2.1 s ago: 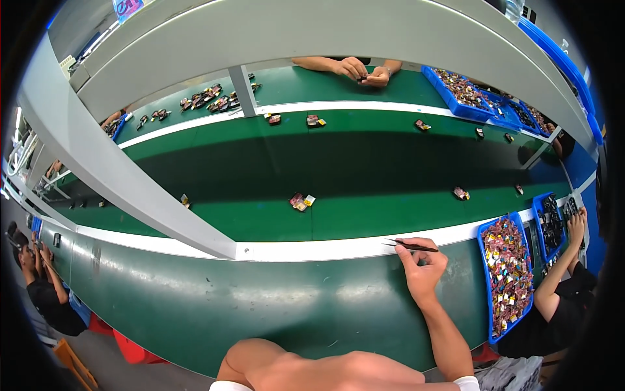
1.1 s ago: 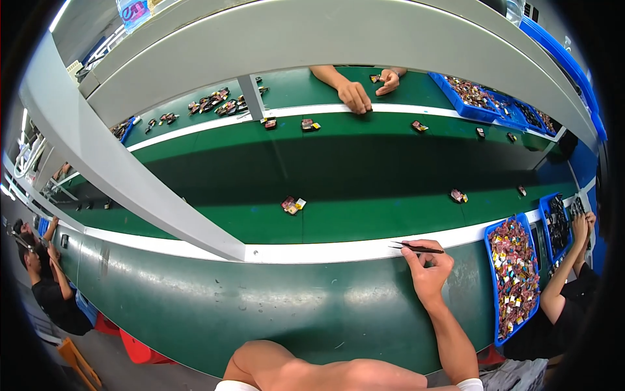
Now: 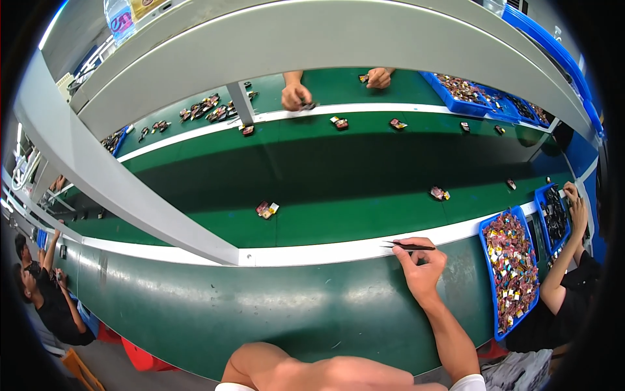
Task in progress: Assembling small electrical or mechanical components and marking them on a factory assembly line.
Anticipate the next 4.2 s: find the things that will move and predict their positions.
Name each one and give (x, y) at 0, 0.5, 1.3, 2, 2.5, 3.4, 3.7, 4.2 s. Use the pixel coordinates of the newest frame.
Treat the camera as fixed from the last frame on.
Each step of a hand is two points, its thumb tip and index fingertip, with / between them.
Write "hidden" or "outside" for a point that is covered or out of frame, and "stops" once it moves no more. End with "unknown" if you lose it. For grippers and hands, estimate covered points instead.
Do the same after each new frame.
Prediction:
black tweezers: (411, 246) (405, 246) (403, 246) (394, 243) (401, 240) (407, 246) stops
small black wired component: (439, 194) (439, 194) (439, 194) (401, 196) (365, 218) (373, 251) stops
left hand: outside (413, 381)/(406, 374) (401, 243)/(383, 262) (397, 188)/(389, 190) (360, 208)/(356, 209) (370, 241)/(369, 239) stops
right hand: (398, 247)/(403, 248) (393, 247)/(397, 248) (392, 246)/(397, 252) (383, 244)/(390, 240) (391, 242)/(396, 241) (395, 249)/(399, 246) stops

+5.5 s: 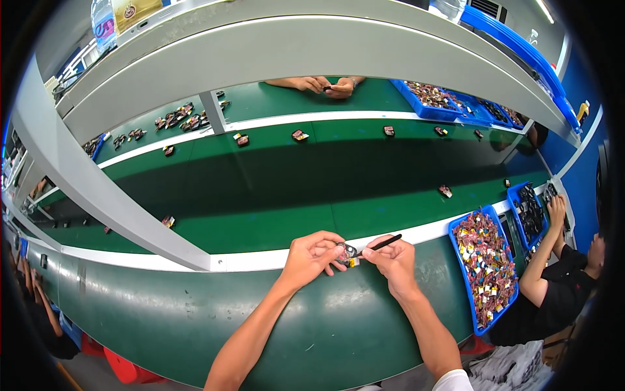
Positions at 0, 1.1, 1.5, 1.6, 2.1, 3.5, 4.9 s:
black tweezers: (381, 244) (377, 254) (377, 254) (377, 254) (377, 255) (367, 264) (366, 254)
small black wired component: (349, 254) (345, 249) (345, 249) (346, 250) (346, 249) (343, 251) (285, 207)
left hand: (340, 248)/(342, 242) (337, 243)/(340, 238) (335, 243)/(340, 237) (336, 242)/(340, 237) (338, 246)/(340, 238) (337, 245)/(339, 240) (283, 204)/(279, 201)
right hand: (365, 253)/(366, 247) (358, 255)/(364, 251) (358, 255)/(362, 252) (358, 254)/(362, 252) (357, 254)/(362, 251) (353, 262)/(356, 259) (350, 253)/(356, 251)

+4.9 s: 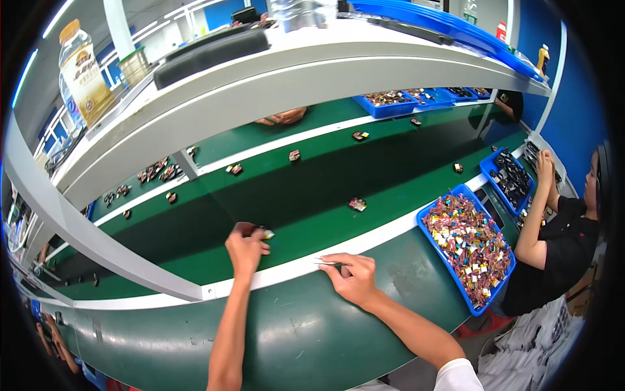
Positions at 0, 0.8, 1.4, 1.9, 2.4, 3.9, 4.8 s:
black tweezers: (334, 263) (325, 265) (355, 240) (343, 255) (342, 255) (341, 261) (341, 262)
small black wired component: (261, 234) (230, 237) stops
small black wired component: (357, 204) (346, 206) (301, 259) (301, 258) (302, 259) (306, 261) (308, 261)
left hand: (255, 231)/(251, 229) (337, 203)/(328, 205) (300, 254)/(301, 254) (308, 255)/(308, 255) stops
right hand: (320, 265)/(323, 262) (316, 267)/(320, 263) (342, 245)/(345, 240) (330, 261)/(334, 256) (328, 262)/(332, 256) (326, 265)/(329, 261) (326, 266)/(330, 263)

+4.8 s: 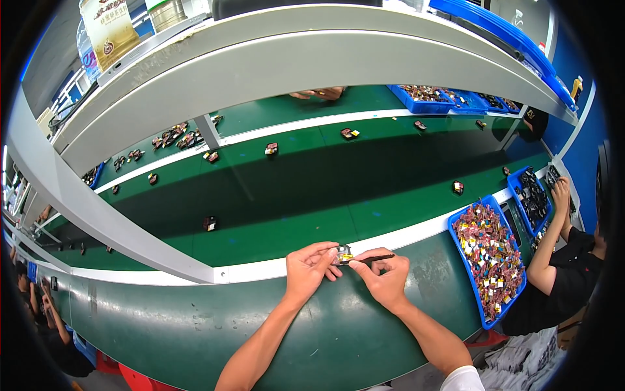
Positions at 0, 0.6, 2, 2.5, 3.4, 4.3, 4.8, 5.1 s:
black tweezers: (371, 258) (367, 264) (356, 256) (364, 258) (371, 247) (380, 240) (372, 248) (373, 250)
small black wired component: (343, 255) (342, 257) (232, 226) stops
left hand: (334, 250)/(338, 244) (335, 251)/(338, 244) (325, 244)/(327, 243) (346, 261)/(350, 254) (353, 255)/(343, 259) (345, 253)/(344, 244) (345, 255)/(345, 255) (346, 257)/(345, 257)
right hand: (355, 261)/(360, 258) (352, 266)/(356, 262) (351, 256)/(355, 252) (356, 259)/(360, 259) (363, 249)/(365, 248) (380, 239)/(376, 238) (360, 253)/(363, 247) (357, 254)/(364, 250)

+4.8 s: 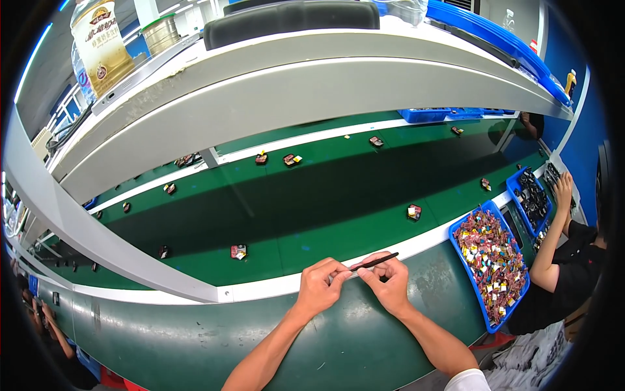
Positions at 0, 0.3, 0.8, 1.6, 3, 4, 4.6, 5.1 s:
black tweezers: (374, 262) (375, 264) (374, 264) (367, 267) (361, 263) (370, 263) (365, 270) (390, 252)
small black wired component: (414, 212) (414, 212) (414, 212) (414, 212) (395, 228) (389, 253) (356, 265) (363, 272)
left hand: (347, 271)/(347, 271) (348, 272)/(347, 272) (348, 272)/(347, 270) (333, 261)/(333, 253) (365, 219)/(362, 216) (338, 245)/(338, 243) (334, 255)/(337, 258) (343, 259)/(346, 260)
right hand: (362, 267)/(365, 262) (359, 269)/(366, 264) (359, 269)/(365, 266) (355, 270)/(361, 267) (348, 267)/(355, 261) (355, 266)/(360, 262) (359, 270)/(364, 267) (376, 253)/(381, 252)

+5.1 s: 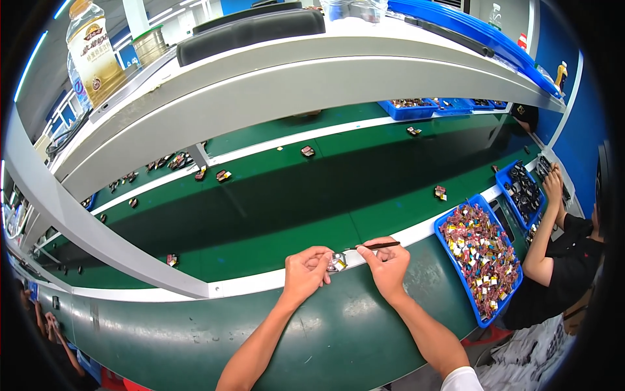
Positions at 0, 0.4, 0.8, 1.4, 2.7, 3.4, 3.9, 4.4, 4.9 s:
black tweezers: (375, 246) (362, 257) (368, 254) (355, 260) (352, 263) (367, 252) stops
small black wired component: (337, 262) (329, 253) (327, 252) (334, 253) (339, 254) (334, 253) (335, 253) (338, 252) (340, 253)
right hand: (361, 248)/(366, 247) (349, 261)/(354, 256) (353, 258)/(358, 253) (341, 270)/(343, 247) (337, 274)/(337, 259) (351, 257)/(354, 252) (351, 257)/(356, 252) (353, 256)/(355, 251) (358, 255)/(358, 252)

